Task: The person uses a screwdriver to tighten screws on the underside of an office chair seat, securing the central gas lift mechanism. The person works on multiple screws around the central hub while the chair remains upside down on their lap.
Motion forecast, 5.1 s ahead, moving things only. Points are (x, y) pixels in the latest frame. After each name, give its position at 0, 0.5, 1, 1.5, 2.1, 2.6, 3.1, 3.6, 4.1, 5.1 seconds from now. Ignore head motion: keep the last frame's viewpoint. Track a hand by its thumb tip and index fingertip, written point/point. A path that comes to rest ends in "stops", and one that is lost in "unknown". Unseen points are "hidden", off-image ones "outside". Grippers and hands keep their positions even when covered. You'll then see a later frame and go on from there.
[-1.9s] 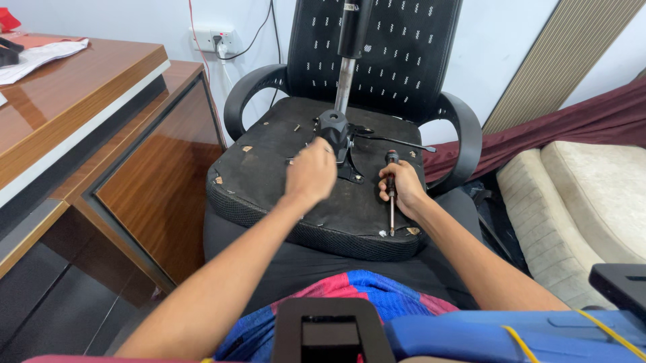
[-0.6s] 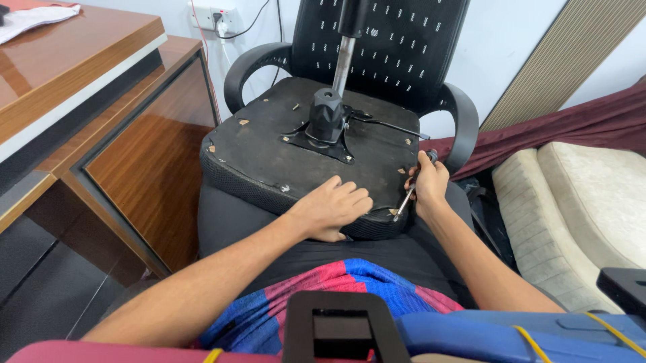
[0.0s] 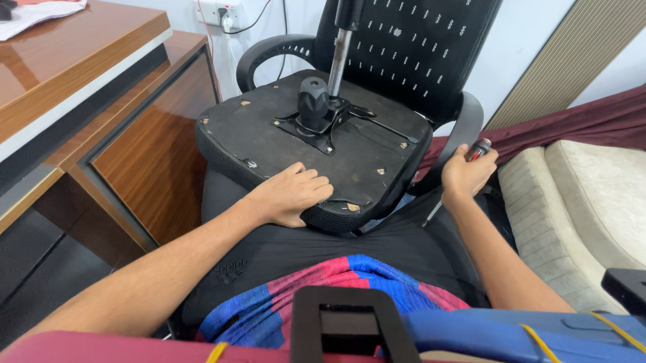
screwdriver with black and red handle: (457, 179) (448, 184) (443, 131) (409, 134) (406, 147) (407, 137) (362, 174) (378, 164) (395, 129) (378, 128)
small dark screw: hidden hidden (324, 168) (335, 175) (352, 182) stops
left hand: (305, 219)/(318, 197) (293, 207)/(295, 181) (324, 170)/(325, 173) (334, 179)/(336, 182) (350, 185)/(353, 176) (351, 187)/(357, 178) (353, 187)/(351, 164) (352, 186)/(357, 175) stops
right hand: (467, 137)/(486, 144) (451, 140)/(446, 160) (457, 101)/(477, 98) (411, 118)/(433, 108) (416, 129)/(433, 119) (394, 132)/(409, 111) (351, 181)/(358, 175) (368, 172)/(367, 161) (399, 108)/(417, 74) (375, 112)/(400, 74)

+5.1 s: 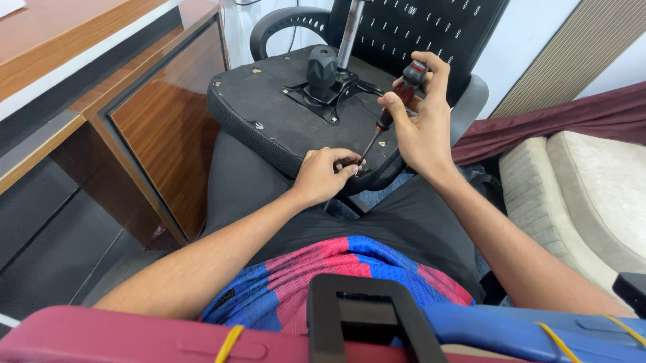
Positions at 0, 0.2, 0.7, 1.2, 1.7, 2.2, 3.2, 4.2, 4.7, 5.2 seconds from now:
right hand: (389, 94)/(418, 53) (379, 98)/(407, 57) (389, 95)/(398, 48) (397, 93)/(397, 61) (396, 87)/(410, 56) (401, 83)/(417, 54) (385, 91)/(404, 63) (397, 91)/(398, 58) stops

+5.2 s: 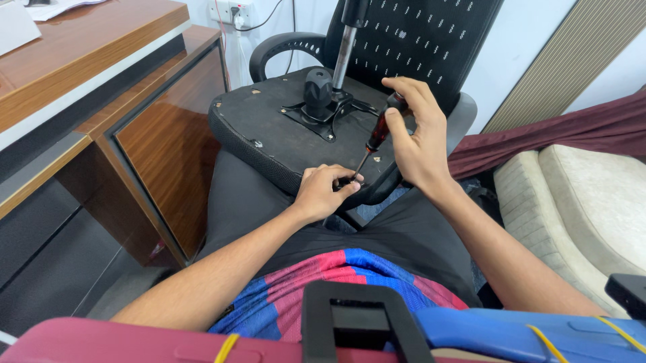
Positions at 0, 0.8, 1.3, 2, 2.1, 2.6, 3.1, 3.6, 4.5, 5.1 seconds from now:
right hand: (392, 111)/(387, 80) (383, 112)/(382, 88) (389, 111)/(386, 83) (394, 116)/(384, 83) (393, 115)/(385, 85) (387, 116)/(387, 88) (385, 114)/(385, 87) (388, 114)/(390, 84) (388, 115)/(385, 82) (378, 119)/(377, 85)

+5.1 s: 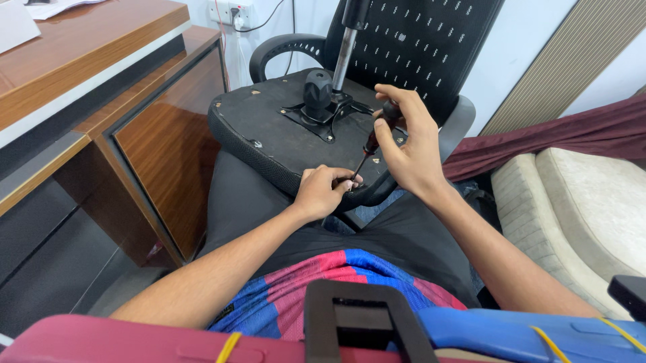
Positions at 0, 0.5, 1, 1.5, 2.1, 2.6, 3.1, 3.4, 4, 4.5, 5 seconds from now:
screwdriver with black and red handle: (373, 139) (389, 131) (388, 133) (389, 133) (383, 141) (387, 137) (382, 140) (377, 141) stops
right hand: (379, 120)/(378, 87) (398, 101)/(403, 77) (398, 102)/(402, 78) (399, 102)/(403, 78) (388, 113)/(393, 87) (394, 107)/(401, 84) (389, 110)/(390, 95) (376, 115)/(381, 94) (382, 118)/(385, 82) (391, 118)/(385, 84) (381, 117)/(382, 90)

